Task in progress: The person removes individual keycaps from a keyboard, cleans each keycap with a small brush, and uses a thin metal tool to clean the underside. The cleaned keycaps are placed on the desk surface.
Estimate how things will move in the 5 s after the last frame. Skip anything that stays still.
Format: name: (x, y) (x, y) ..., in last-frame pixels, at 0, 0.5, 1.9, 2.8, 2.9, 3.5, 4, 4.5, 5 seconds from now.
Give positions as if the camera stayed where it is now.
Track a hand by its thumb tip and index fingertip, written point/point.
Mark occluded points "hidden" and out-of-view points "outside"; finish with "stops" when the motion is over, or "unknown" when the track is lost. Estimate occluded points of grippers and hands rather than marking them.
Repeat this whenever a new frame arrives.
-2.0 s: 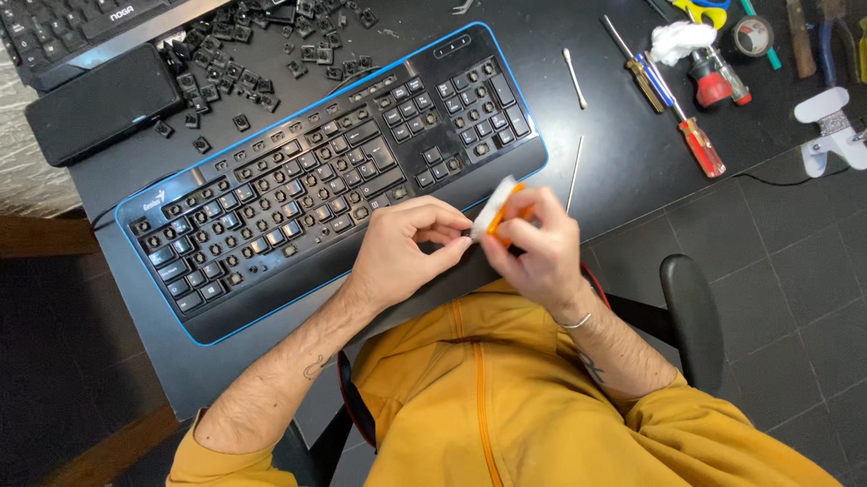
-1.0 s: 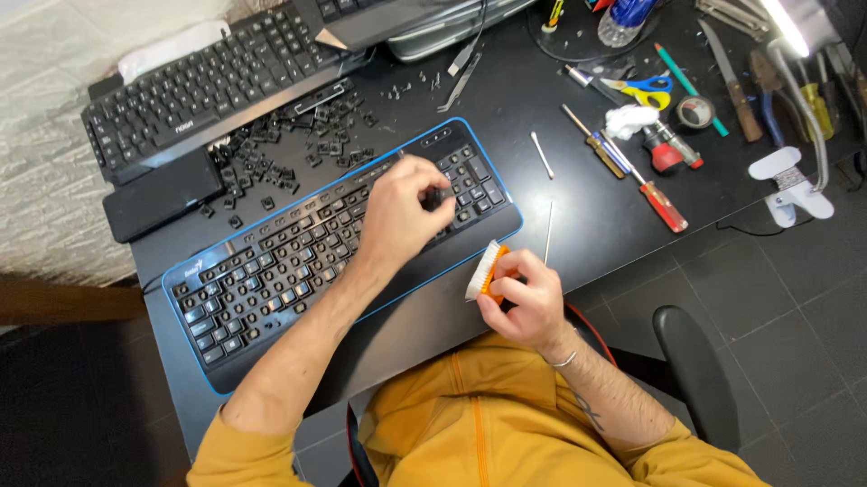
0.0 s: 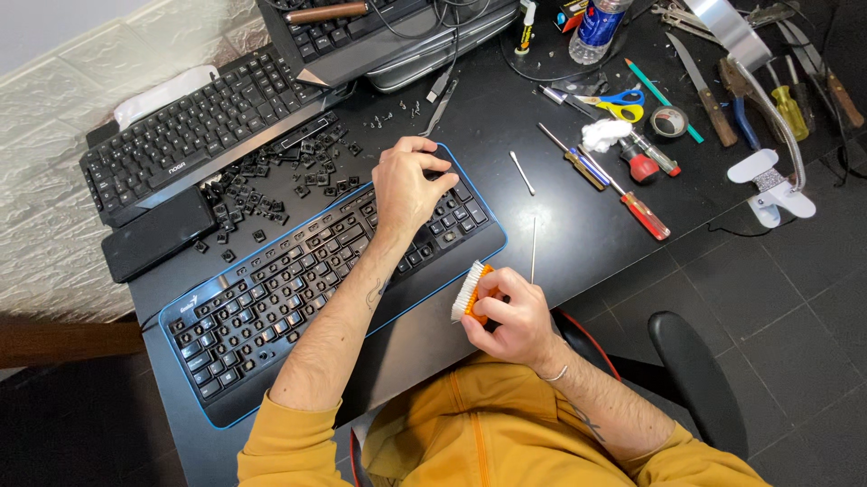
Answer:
orange brush with white bristles: (473, 292) (472, 292) (469, 295) (472, 291) (472, 292) (468, 290) (464, 292) (451, 306) (451, 303)
black keycap: hidden hidden hidden (346, 179) (340, 176) (318, 166) (401, 268) (429, 290) (435, 304)
left hand: (453, 177)/(450, 166) (453, 175)/(451, 168) (297, 158)/(330, 194) (341, 183)/(347, 174) (334, 181)/(341, 172) (309, 171)/(316, 153) (405, 279)/(401, 256) (426, 299)/(423, 286) (432, 313)/(433, 294)
right hand: (462, 315)/(478, 316) (464, 315)/(478, 316) (463, 315)/(481, 319) (467, 313)/(482, 316) (468, 313)/(483, 315) (464, 313)/(479, 315) (464, 314)/(475, 315) (454, 337)/(466, 330) (445, 326)/(463, 332)

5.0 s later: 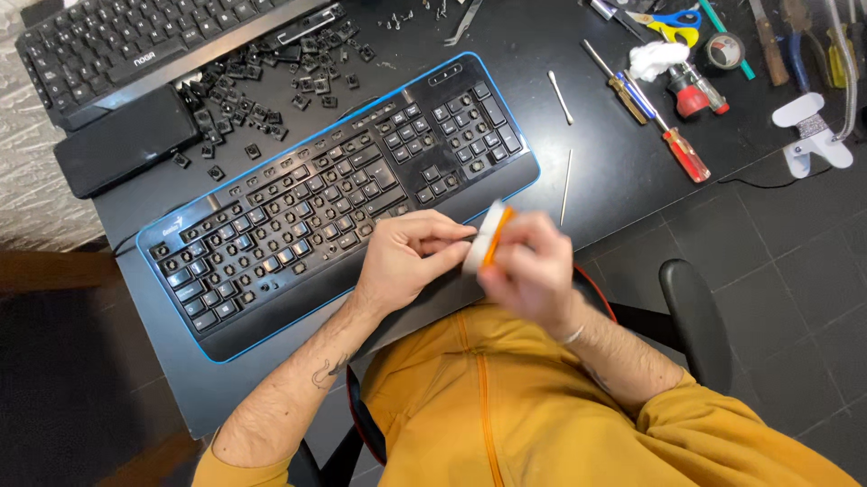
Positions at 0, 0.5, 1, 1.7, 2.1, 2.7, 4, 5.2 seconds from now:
orange brush with white bristles: (490, 237) (508, 208) (495, 250) (496, 257) (496, 267) (507, 207) (494, 233) (511, 219)
right hand: (483, 262)/(500, 270) (489, 225)/(512, 234) (493, 282)/(509, 282) (521, 284)/(520, 285) (525, 300)/(517, 292) (488, 223)/(508, 232) (487, 260)/(498, 259) (502, 244)/(518, 251)

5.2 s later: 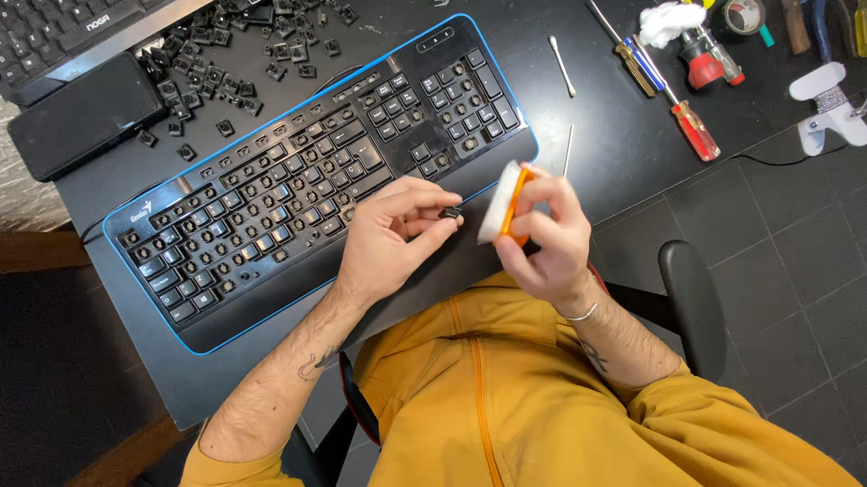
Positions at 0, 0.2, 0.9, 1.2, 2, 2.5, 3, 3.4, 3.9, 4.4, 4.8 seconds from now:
orange brush with white bristles: (507, 203) (484, 241) (517, 178) (493, 220) (511, 187) (512, 197) (506, 198) stops
black keycap: (451, 212) (452, 214) (463, 226) (456, 216) (449, 215) (441, 210) (445, 212) (467, 140) (458, 81) stops
left hand: (455, 220)/(457, 196) (456, 220)/(454, 200) (464, 233)/(465, 205) (456, 218)/(461, 197) (453, 223)/(456, 196) (452, 221)/(445, 189) (452, 218)/(452, 198) (474, 151)/(471, 129) (479, 87)/(475, 67) (473, 93)/(465, 71) (476, 93)/(468, 69)
right hand: (496, 231)/(513, 238) (484, 289)/(496, 281) (500, 198)/(517, 209) (489, 257)/(503, 256) (495, 209)/(511, 219) (502, 221)/(513, 225) (497, 221)/(509, 227) stops

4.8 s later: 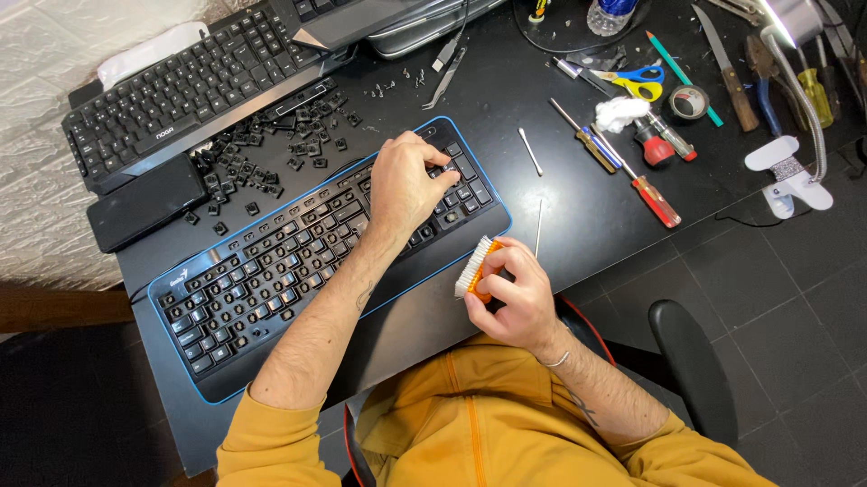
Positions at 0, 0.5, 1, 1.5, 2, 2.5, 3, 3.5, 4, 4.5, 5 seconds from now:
orange brush with white bristles: (477, 268) (477, 269) (478, 270) (478, 271) (474, 272) (476, 270) (476, 269) (474, 269) (474, 269) (465, 275) (480, 291)
black keycap: hidden hidden hidden hidden hidden hidden (317, 144) (311, 157) (408, 248) (441, 286) (444, 282)
left hand: (455, 177)/(447, 159) (456, 173)/(450, 162) (454, 173)/(452, 167) (320, 127)/(331, 102) (302, 155)/(306, 126) (308, 147)/(317, 140) (316, 155)/(319, 141) (302, 165)/(314, 143) (406, 252)/(407, 231) (441, 293)/(443, 273) (441, 287)/(444, 269)
right hand: (466, 290)/(481, 294) (465, 289)/(480, 293) (466, 291)/(483, 296) (467, 294)/(484, 298) (467, 291)/(482, 296) (468, 292)/(483, 295) (467, 292)/(483, 295) (465, 292)/(480, 297) (466, 291)/(482, 294) (452, 303)/(472, 302) (483, 330)/(497, 323)

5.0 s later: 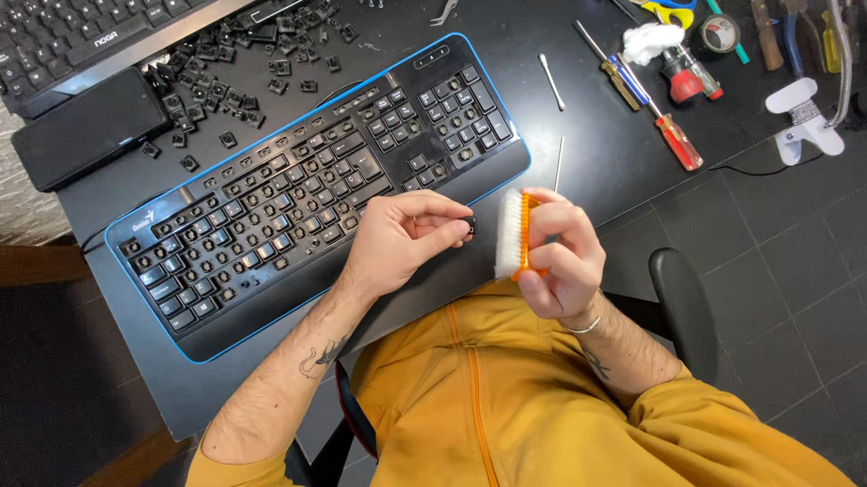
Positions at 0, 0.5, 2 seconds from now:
orange brush with white bristles: (513, 234) (489, 235) (505, 222)
right hand: (522, 276)/(528, 269) (492, 274)/(505, 270) (510, 249)/(520, 253)

